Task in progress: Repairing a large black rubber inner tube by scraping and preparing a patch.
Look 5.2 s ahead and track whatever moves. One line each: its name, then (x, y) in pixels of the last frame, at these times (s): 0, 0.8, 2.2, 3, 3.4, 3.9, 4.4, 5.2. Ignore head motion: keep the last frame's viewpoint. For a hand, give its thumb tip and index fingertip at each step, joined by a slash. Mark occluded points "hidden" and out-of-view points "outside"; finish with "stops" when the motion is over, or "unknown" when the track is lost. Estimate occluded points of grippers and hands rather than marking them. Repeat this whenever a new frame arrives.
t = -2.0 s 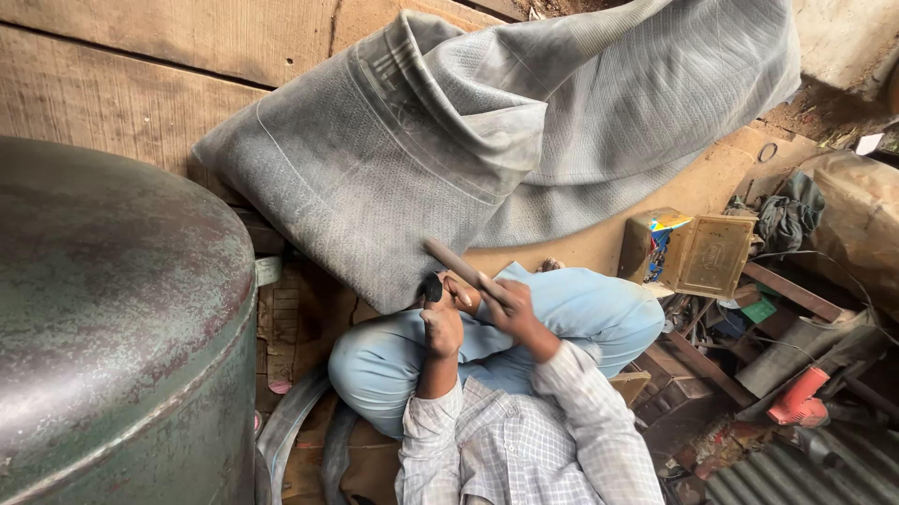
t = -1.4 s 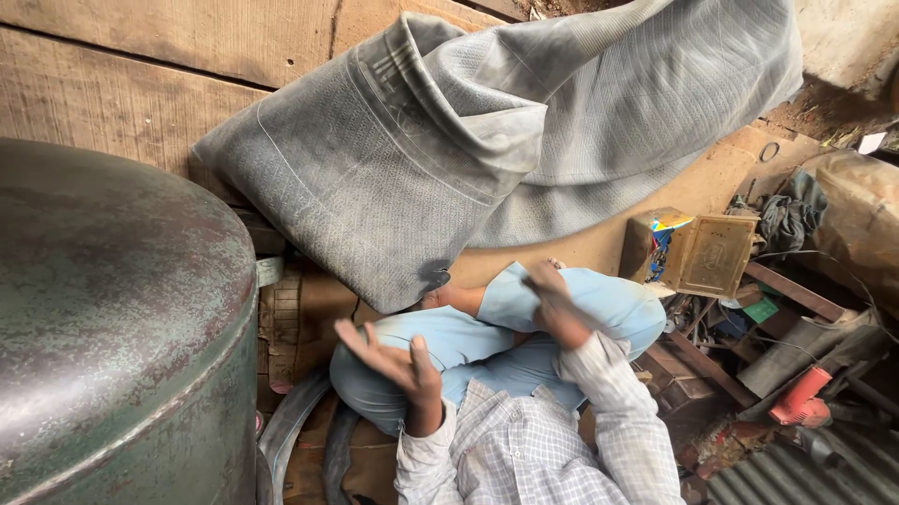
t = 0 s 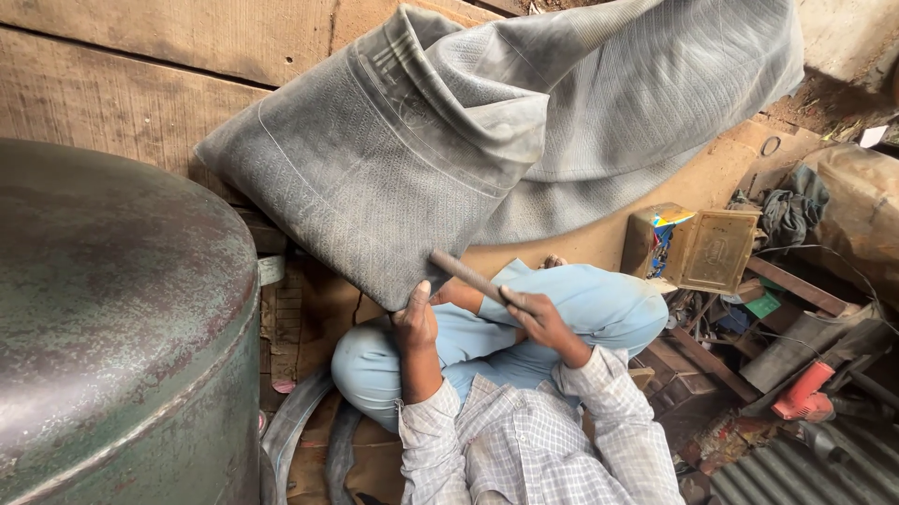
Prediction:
long metal rasp file: (475, 279) (434, 268) (458, 245) (462, 286) (462, 261) (452, 224) (442, 203) (484, 279)
left hand: (423, 286)/(423, 273) (425, 287)/(427, 276) (423, 292)/(422, 274) (428, 289)/(423, 268) (426, 287)/(422, 267) (427, 286)/(428, 272) (402, 291)/(401, 251) (417, 308)/(408, 256)
right hand: (510, 308)/(503, 287) (463, 301)/(457, 279) (485, 286)/(483, 260) (486, 320)/(482, 298) (491, 300)/(487, 275) (481, 269)/(481, 239) (468, 267)/(469, 236) (516, 311)/(509, 289)

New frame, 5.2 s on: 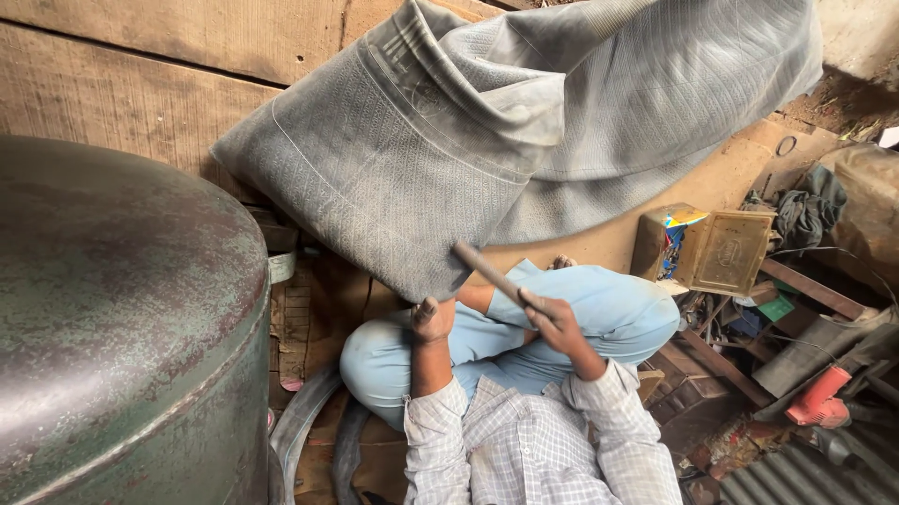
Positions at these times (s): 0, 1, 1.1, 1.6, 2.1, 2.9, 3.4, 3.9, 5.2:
long metal rasp file: (496, 278) (473, 233) (513, 252) (489, 227) (451, 220) (514, 270) (501, 243) (485, 221) (504, 281)
left hand: (430, 306)/(420, 254) (396, 325)/(391, 282) (428, 311)/(420, 272) (444, 299)/(438, 269) (437, 298)/(425, 257) (422, 285)/(420, 254) (425, 289)/(425, 254) (451, 299)/(447, 268) (446, 288)/(450, 266)
right hand: (529, 311)/(522, 289) (516, 257)/(505, 236) (551, 270)/(540, 250) (526, 256)/(518, 233) (494, 258)/(485, 236) (550, 282)/(540, 264) (540, 265)/(533, 244) (514, 260)/(511, 235) (524, 306)/(519, 288)

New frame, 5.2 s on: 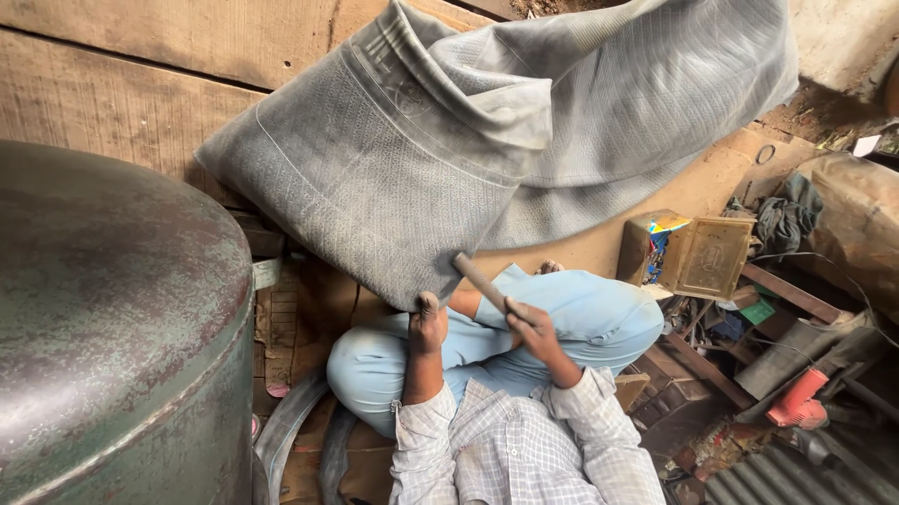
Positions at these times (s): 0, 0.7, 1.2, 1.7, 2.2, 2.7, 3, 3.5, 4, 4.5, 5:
long metal rasp file: (489, 289) (474, 274) (481, 284) (537, 330) hidden hidden hidden (497, 278) (486, 272) (474, 214) (460, 222)
left hand: (430, 296)/(435, 274) (420, 290)/(425, 263) (417, 285)/(420, 259) (411, 286)/(418, 265) (425, 296)/(408, 278) (429, 301)/(421, 294) (425, 293)/(423, 271) (437, 300)/(428, 286) (411, 294)/(419, 267) (414, 289)/(423, 260) (423, 305)/(428, 260)
right hand: (509, 314)/(503, 296) (490, 305)/(486, 283) (498, 316)/(494, 294) (512, 326)/(520, 328) (391, 374)/(399, 360) (380, 340)/(380, 339) (393, 324)/(387, 330) (512, 298)/(496, 287) (506, 309)/(500, 282) (489, 268)/(489, 239) (481, 269)/(480, 241)

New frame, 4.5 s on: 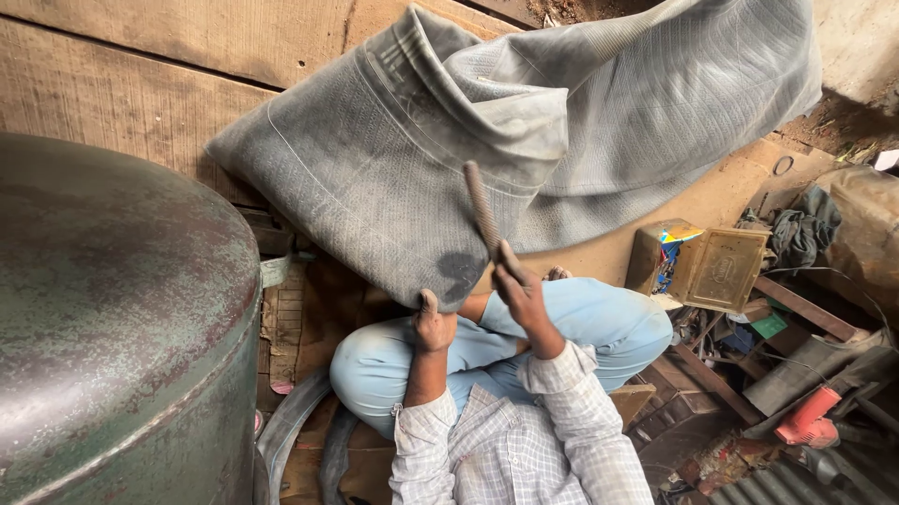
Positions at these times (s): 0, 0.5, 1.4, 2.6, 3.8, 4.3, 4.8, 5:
large gray-black rubber inner tube: (503, 142) (502, 138) (499, 139) (501, 140) (504, 143) (502, 162) stops
long metal rasp file: (486, 219) (471, 226) (496, 286) (514, 249) (538, 280) (506, 256) (509, 256) (497, 278)
left hand: (423, 292)/(433, 263) (431, 309)/(438, 263) (425, 309)/(441, 262) (455, 306)/(453, 305) (440, 316)/(421, 306) (421, 330)/(434, 295) (446, 329)/(447, 297) (456, 332)/(452, 298)
right hand: (499, 274)/(500, 245) (491, 274)/(490, 246) (514, 317)/(511, 294) (527, 290)/(516, 277) (542, 307)/(521, 297) (519, 286)/(506, 278) (522, 287)/(512, 273) (514, 307)/(508, 285)

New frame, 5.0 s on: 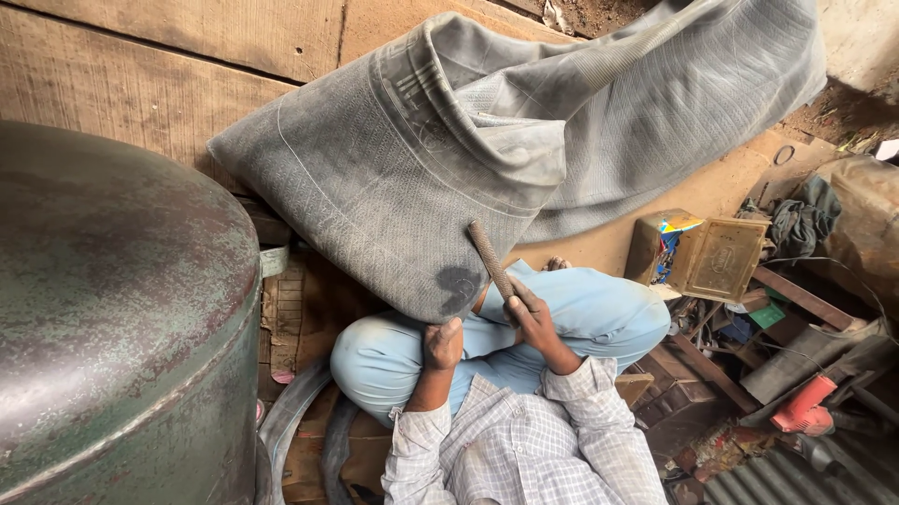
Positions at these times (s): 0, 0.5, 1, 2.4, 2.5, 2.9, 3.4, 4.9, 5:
long metal rasp file: (496, 269) (504, 274) (512, 288) (480, 268) (486, 233) (492, 276) (498, 286) (511, 260) (509, 293)
left hand: (454, 323)/(450, 290) (481, 316)/(477, 296) (477, 312)/(479, 296) (467, 304)/(468, 294) (471, 309)/(473, 299) (461, 317)/(463, 307) (407, 329)/(409, 321) (468, 300)/(469, 291) (469, 296)/(471, 285)
right hand: (512, 298)/(507, 276) (515, 309)/(511, 285) (529, 323)/(526, 298) (496, 304)/(492, 282) (501, 282)/(500, 256) (510, 309)/(506, 287) (514, 316)/(511, 294) (526, 294)/(518, 277) (526, 322)/(522, 300)

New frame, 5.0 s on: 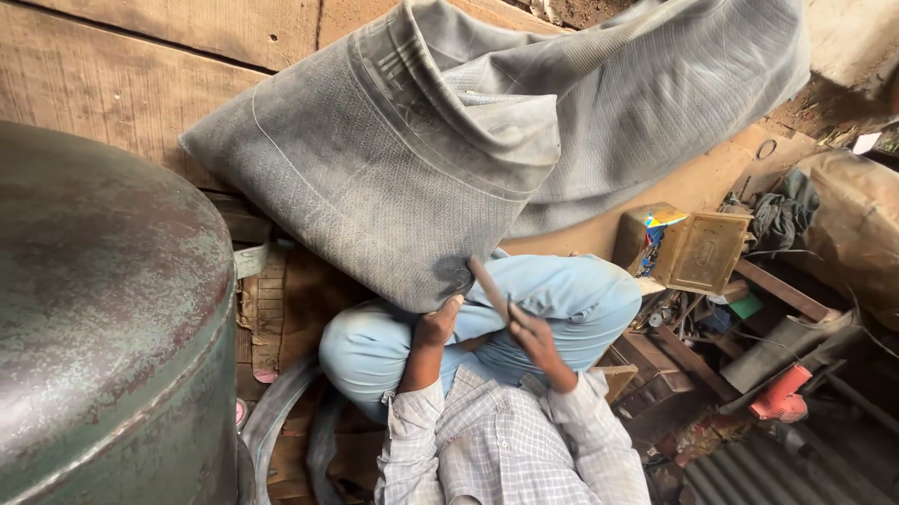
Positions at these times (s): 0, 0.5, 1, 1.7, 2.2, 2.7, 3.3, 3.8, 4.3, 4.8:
long metal rasp file: (494, 295) (492, 278) (490, 251) (483, 299) (485, 281) (484, 264) (483, 270) (481, 243) (468, 226) (463, 231)
right hand: (512, 324)/(507, 302) (506, 308)/(502, 286) (499, 285)/(497, 264) (495, 326)/(491, 305) (496, 313)/(492, 292) (497, 294)/(495, 273) (497, 302)/(494, 279) (486, 287)/(488, 263) (476, 281)/(474, 256) (472, 278)/(470, 257)

